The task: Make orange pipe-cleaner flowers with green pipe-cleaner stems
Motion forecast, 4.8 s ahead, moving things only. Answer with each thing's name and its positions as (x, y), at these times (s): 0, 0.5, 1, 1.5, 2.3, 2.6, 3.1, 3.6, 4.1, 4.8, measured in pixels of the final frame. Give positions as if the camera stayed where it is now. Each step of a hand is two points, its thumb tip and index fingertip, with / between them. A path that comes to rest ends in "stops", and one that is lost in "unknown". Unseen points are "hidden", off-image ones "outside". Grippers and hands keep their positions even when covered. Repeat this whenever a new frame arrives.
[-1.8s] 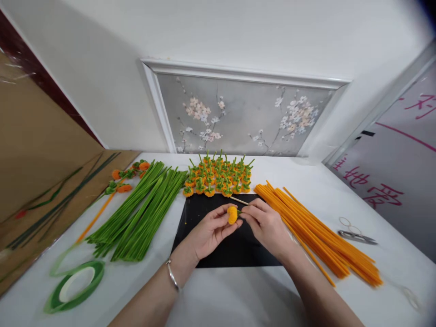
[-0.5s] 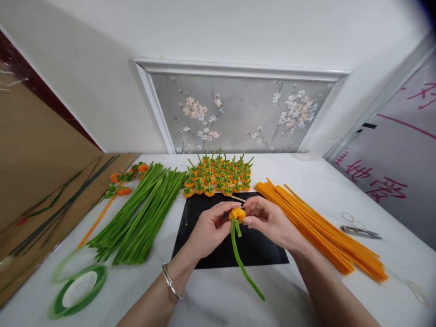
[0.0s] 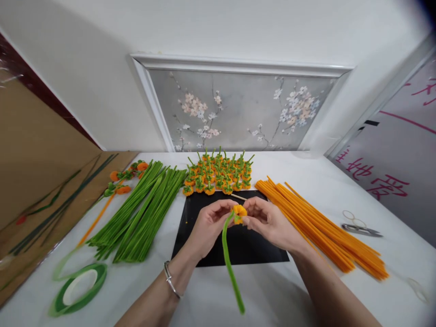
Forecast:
orange pipe-cleaner flower with long green stem: (239, 213) (237, 221) (238, 223) (238, 224) (241, 231) (243, 233) (240, 226) (235, 227) (230, 234) (246, 209)
left hand: (238, 214)/(238, 207) (240, 223)/(241, 220) (240, 217)/(239, 214) (238, 216)/(236, 216) (244, 228)/(241, 224) (244, 230)/(242, 230) (240, 217)/(240, 225) (237, 217)/(238, 224) (239, 221)/(235, 211) (241, 227)/(236, 204)
right hand: (243, 217)/(243, 213) (244, 223)/(234, 229) (243, 219)/(239, 227) (245, 217)/(242, 221) (240, 218)/(239, 222) (235, 222)/(237, 225) (241, 217)/(242, 225) (244, 222)/(234, 230) (238, 229)/(232, 233) (250, 211)/(247, 211)

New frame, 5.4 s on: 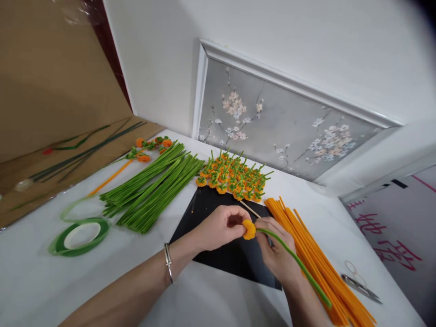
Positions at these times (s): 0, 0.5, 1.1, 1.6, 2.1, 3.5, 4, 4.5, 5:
orange pipe-cleaner flower with long green stem: (249, 230) (250, 224) (248, 230) (249, 224) (249, 232) (243, 232) (241, 221) (247, 218) (251, 220)
left hand: (247, 230)/(254, 228) (251, 226)/(256, 223) (242, 227)/(251, 234) (252, 225)/(252, 220) (249, 233)/(252, 229) (240, 237)/(248, 234) (240, 224)/(243, 223) (247, 223)/(251, 214) (252, 229)/(256, 209)
right hand: (258, 229)/(250, 232) (259, 225)/(252, 227) (253, 226)/(249, 232) (256, 225)/(251, 226) (258, 232)/(255, 234) (263, 224)/(255, 226) (262, 222)/(258, 211) (253, 224)/(250, 214) (256, 221)/(252, 214)

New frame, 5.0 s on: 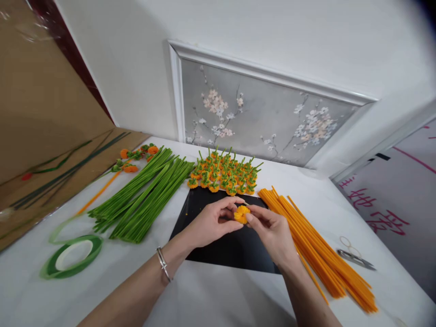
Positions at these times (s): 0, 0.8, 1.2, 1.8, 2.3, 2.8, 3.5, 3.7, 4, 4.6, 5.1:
left hand: (243, 223)/(246, 204) (235, 217)/(244, 215) (240, 214)/(242, 209) (240, 215)/(245, 213) (240, 216)/(248, 216) (245, 217)/(247, 206) (243, 219)/(245, 202) (244, 222)/(247, 206) (240, 219)/(246, 207) (237, 216)/(245, 205) (240, 218)/(247, 205)

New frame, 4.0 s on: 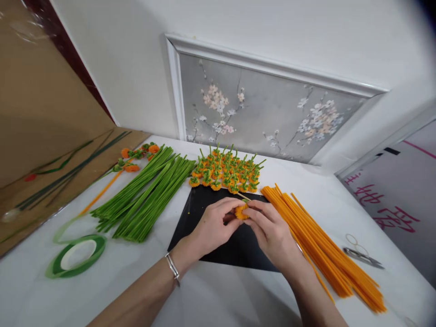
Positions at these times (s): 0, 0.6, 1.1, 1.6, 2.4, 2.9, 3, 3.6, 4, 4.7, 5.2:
orange pipe-cleaner flower with long green stem: (242, 212) (242, 211) (241, 208) (242, 210) (246, 213) (236, 222) (237, 219) (236, 217) (243, 216) (235, 224) (234, 228)
sprig of orange pipe-cleaner flowers: (138, 155) (138, 155) (138, 155) (138, 155) (138, 155) (138, 155) (138, 155) (138, 155) (138, 155) (135, 163) (133, 164)
left hand: (242, 218)/(249, 206) (239, 215)/(247, 204) (242, 217)/(249, 204) (242, 219)/(248, 202) (242, 217)/(247, 208) (233, 223)/(242, 219) (234, 223)/(242, 218) (234, 220)/(242, 215) (241, 219)/(245, 207) (132, 179)/(137, 177) (120, 170)/(126, 168)
right hand: (250, 218)/(241, 213) (245, 219)/(240, 212) (256, 216)/(242, 208) (256, 216)/(249, 201) (258, 212)/(249, 213) (244, 222)/(237, 223) (242, 223)/(237, 222) (242, 222)/(238, 219) (247, 219)/(247, 218) (239, 227)/(239, 226) (238, 233)/(239, 229)

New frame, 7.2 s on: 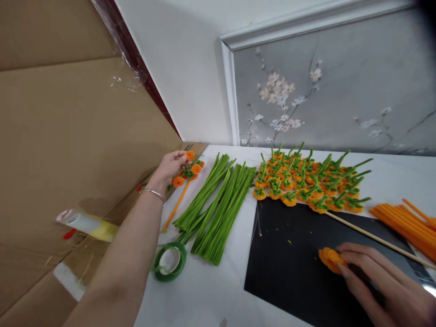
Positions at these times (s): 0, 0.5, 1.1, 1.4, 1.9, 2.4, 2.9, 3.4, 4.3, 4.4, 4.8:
orange pipe-cleaner flower with short green stem: (260, 193) (260, 193) (260, 193) (260, 193) (261, 193) (256, 180) (258, 185) (258, 192) stops
left hand: (191, 156)/(190, 155) (188, 154)/(188, 150) (198, 161)/(197, 158) (199, 163)/(198, 155) (262, 190)/(266, 189) (257, 183)/(257, 181) (255, 185)/(257, 185) (247, 180)/(250, 179) (187, 178)/(181, 170) (186, 175)/(182, 165) (182, 172)/(186, 161)
right hand: (343, 277)/(336, 260) (341, 278)/(335, 261) (343, 273)/(334, 258) (342, 274)/(333, 258) (345, 270)/(335, 256) (343, 267)/(331, 256) (343, 269)/(330, 256) (343, 273)/(332, 260) (336, 278)/(330, 263) (335, 277)/(328, 261) (335, 277)/(326, 260)

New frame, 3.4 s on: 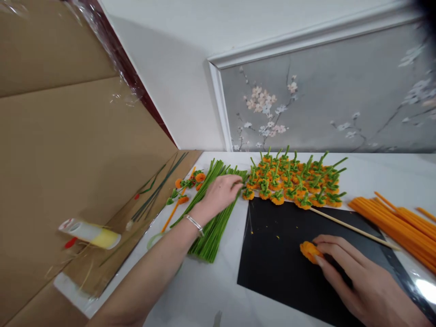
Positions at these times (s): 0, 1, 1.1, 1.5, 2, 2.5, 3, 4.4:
orange pipe-cleaner flower with long green stem: (311, 252) (310, 255) (309, 255) (309, 254) (308, 252) (334, 237) (335, 240) (358, 260)
sprig of orange pipe-cleaner flowers: (189, 184) (183, 181) (177, 177) (182, 177) (184, 178) (179, 178) stops
left hand: (238, 183)/(241, 182) (183, 185)/(178, 177) (182, 182)/(178, 173) (178, 179)/(182, 169) (180, 186)/(182, 164) (286, 210)/(287, 198) (339, 248)/(342, 234) (358, 275)/(354, 248)
right hand: (321, 261)/(314, 251) (319, 268)/(314, 255) (318, 267)/(313, 253) (318, 267)/(311, 253) (318, 265)/(313, 253) (352, 239)/(341, 237) (355, 242)/(337, 235) (359, 265)/(365, 264)

